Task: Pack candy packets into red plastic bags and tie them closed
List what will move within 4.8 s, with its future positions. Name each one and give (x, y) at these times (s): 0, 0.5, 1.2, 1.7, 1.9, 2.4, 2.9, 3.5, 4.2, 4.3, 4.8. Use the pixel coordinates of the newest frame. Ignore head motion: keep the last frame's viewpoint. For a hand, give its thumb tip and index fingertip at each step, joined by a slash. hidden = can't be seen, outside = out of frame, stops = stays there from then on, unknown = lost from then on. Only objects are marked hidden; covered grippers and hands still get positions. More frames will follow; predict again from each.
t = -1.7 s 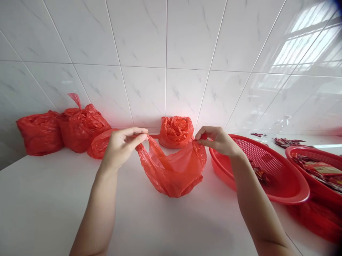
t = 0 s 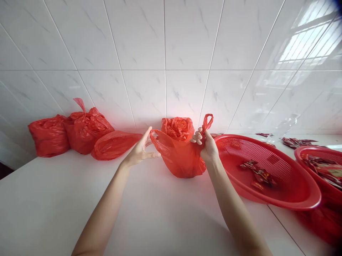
red plastic bag: (182, 156) (175, 158) (172, 165) (176, 164) (176, 164) (175, 166) (173, 165) (174, 165) (180, 167) (180, 169) (175, 170)
left hand: (159, 153)/(152, 125) (166, 137)/(167, 141) (168, 133)/(171, 132) (183, 138)/(179, 143) (181, 135)/(177, 137) (180, 138)/(179, 152) (174, 136)/(175, 145) (162, 144)/(160, 142) (188, 148)/(188, 144) (188, 144)/(186, 147) (174, 131)/(173, 132)
right hand: (202, 127)/(201, 133) (203, 126)/(202, 134) (189, 134)/(188, 141) (179, 142)/(185, 148) (178, 148)/(179, 150) (184, 150)/(178, 147) (180, 146)/(175, 146) (196, 166)/(193, 170) (186, 139)/(185, 142) (187, 141)/(187, 138) (171, 164)/(171, 162)

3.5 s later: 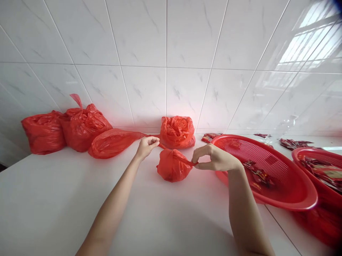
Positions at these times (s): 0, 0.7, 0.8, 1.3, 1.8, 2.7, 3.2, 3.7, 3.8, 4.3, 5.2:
red plastic bag: (174, 165) (181, 167) (181, 169) (176, 170) (178, 168) (176, 155) (174, 155) (174, 154) (173, 156) (176, 166) (107, 150)
left hand: (161, 143)/(160, 141) (189, 148)/(189, 144) (189, 144)/(187, 147) (175, 131)/(174, 131) (172, 130)/(172, 130) (164, 129)/(163, 129) (169, 129)/(171, 135) (166, 129)/(166, 136) (166, 129)/(166, 137) (176, 137)/(176, 147) (89, 129)/(84, 132)
right hand: (197, 166)/(194, 170) (188, 139)/(187, 142) (189, 141)/(188, 138) (171, 164)/(171, 162) (171, 163)/(173, 161) (184, 138)/(181, 137) (184, 144)/(177, 144) (183, 150)/(177, 153) (183, 149)/(176, 151) (181, 146)/(179, 156) (187, 146)/(183, 145)

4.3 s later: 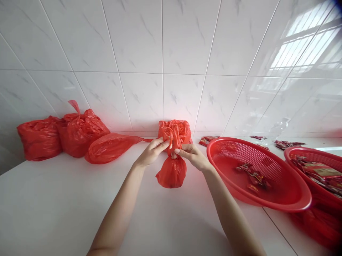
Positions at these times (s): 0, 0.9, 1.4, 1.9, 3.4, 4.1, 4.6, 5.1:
red plastic bag: (172, 169) (104, 155) (76, 167) (22, 189) stops
red plastic bag: hidden hidden hidden hidden (191, 144) (202, 161) (211, 158) (210, 158)
red plastic bag: hidden hidden hidden hidden (175, 141) (171, 153) (161, 138) (151, 118)
left hand: (172, 141)/(172, 151) (87, 134)/(81, 137) unknown
right hand: (177, 150)/(175, 159) (183, 150)/(179, 149) (178, 170)/(176, 169) (176, 205)/(171, 205) (193, 170)/(197, 153) (206, 161)/(203, 163) (208, 161)/(206, 159) (205, 164)/(206, 156)

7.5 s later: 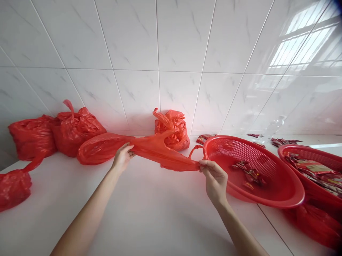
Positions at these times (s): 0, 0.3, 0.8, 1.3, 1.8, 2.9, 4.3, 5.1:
red plastic bag: (163, 154) (166, 165) (174, 171) (167, 174) (167, 176) (168, 173) (165, 183) (169, 186)
left hand: (135, 146)/(133, 145) (149, 151)/(150, 146) (157, 180)/(168, 165) (143, 173)/(157, 174) (149, 173)/(163, 170) (141, 178)/(155, 163) (140, 188)/(147, 187) (143, 193)/(159, 179)
right hand: (203, 166)/(200, 163) (202, 168)/(197, 166) (204, 173)/(196, 175) (201, 177)/(195, 184) (183, 170)/(177, 167) (182, 168)/(182, 165) (189, 187)/(182, 183) (190, 185)/(184, 183)

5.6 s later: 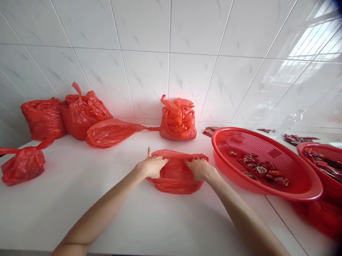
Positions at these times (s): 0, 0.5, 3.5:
left hand: (157, 174)/(168, 168) (155, 173)/(167, 164) outside
right hand: (198, 178)/(186, 161) (192, 173)/(189, 168) unknown

